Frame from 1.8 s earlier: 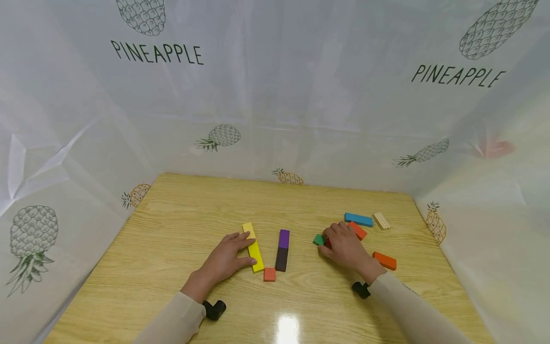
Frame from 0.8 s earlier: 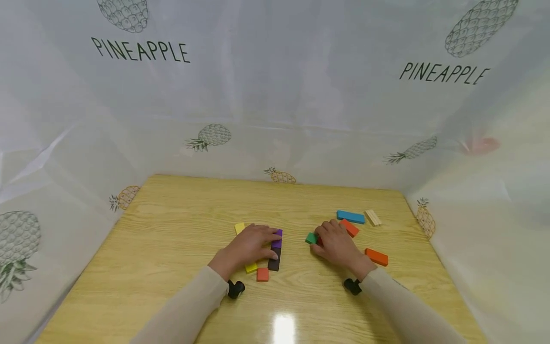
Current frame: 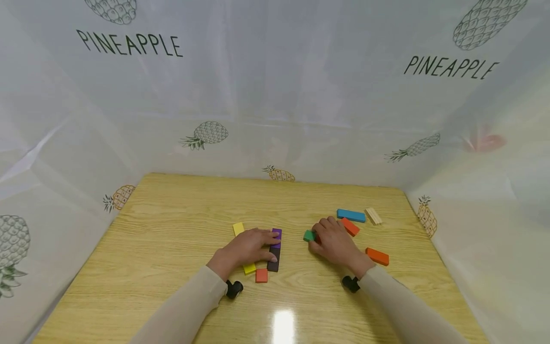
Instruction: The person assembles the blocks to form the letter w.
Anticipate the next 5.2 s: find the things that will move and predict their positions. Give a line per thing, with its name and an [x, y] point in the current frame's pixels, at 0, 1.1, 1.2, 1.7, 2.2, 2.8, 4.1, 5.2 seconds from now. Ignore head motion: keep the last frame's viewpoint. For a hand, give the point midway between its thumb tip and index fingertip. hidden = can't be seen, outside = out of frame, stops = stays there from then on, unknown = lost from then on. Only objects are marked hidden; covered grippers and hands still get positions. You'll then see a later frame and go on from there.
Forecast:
green square block: [308, 236] [285, 225] stops
right hand: [314, 240] [289, 228] [289, 228] [289, 228] [289, 228] [305, 226] [353, 233] [351, 234]

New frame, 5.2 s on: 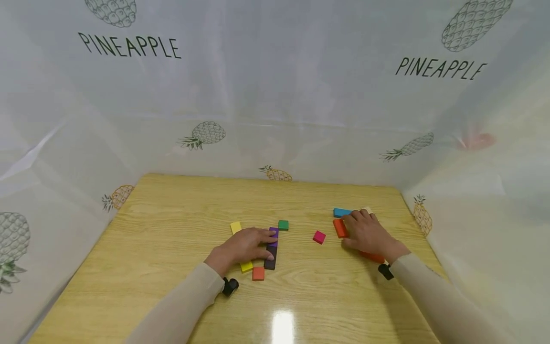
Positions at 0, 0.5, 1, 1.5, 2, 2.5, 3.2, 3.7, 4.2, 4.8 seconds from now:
red-orange rectangular block: [339, 227] [339, 228] [331, 224] [301, 234] [294, 238] stops
right hand: [346, 232] [345, 231] [336, 227] [305, 238] [297, 242] [296, 241] [296, 240] [296, 240] [310, 237] [348, 243]

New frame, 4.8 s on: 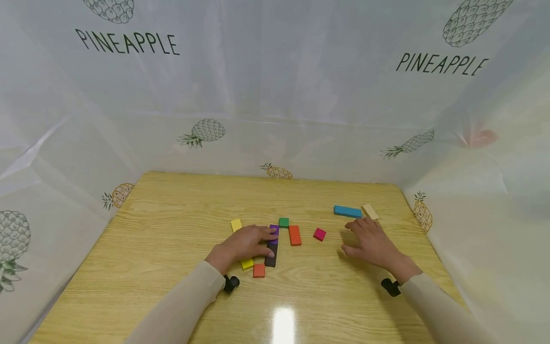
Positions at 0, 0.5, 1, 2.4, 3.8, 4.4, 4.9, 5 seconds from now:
orange rectangular block: [372, 250] [371, 251] [373, 251] [349, 254] [312, 258] [301, 259] stops
right hand: [349, 240] [371, 252] [385, 260] [356, 255] [315, 263] [303, 263] stops

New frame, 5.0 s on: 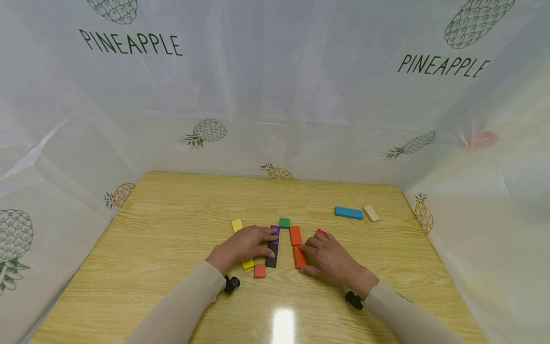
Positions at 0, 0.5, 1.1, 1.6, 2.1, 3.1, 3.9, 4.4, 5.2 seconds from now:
magenta square block: [321, 232] [321, 232] [321, 232] [321, 232] [321, 232] [321, 232] [322, 236] [321, 236] [316, 265]
right hand: [302, 264] [301, 263] [301, 262] [301, 263] [309, 259] [330, 242] [326, 240] [326, 242] [320, 270]

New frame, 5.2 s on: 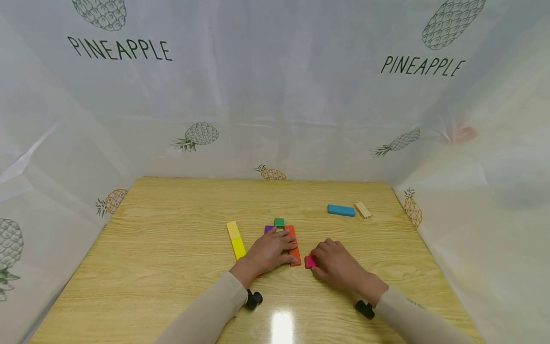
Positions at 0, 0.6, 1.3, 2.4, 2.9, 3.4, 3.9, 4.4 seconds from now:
right hand: [314, 267] [311, 273] [310, 274] [315, 270] [338, 237] [342, 211] [338, 211] [342, 213]

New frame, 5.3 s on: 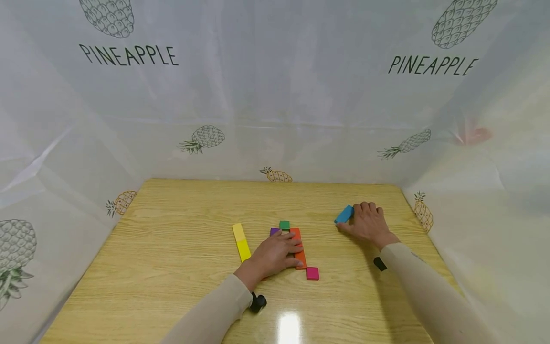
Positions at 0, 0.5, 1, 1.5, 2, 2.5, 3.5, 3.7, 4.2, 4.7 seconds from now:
blue rectangular block: [345, 214] [345, 213] [343, 214] [344, 217] [343, 224] [338, 233] [329, 245] [328, 246] [325, 250] [324, 251]
right hand: [351, 220] [351, 219] [350, 218] [350, 221] [349, 227] [344, 237] [333, 249] [332, 250] [329, 254] [328, 256]

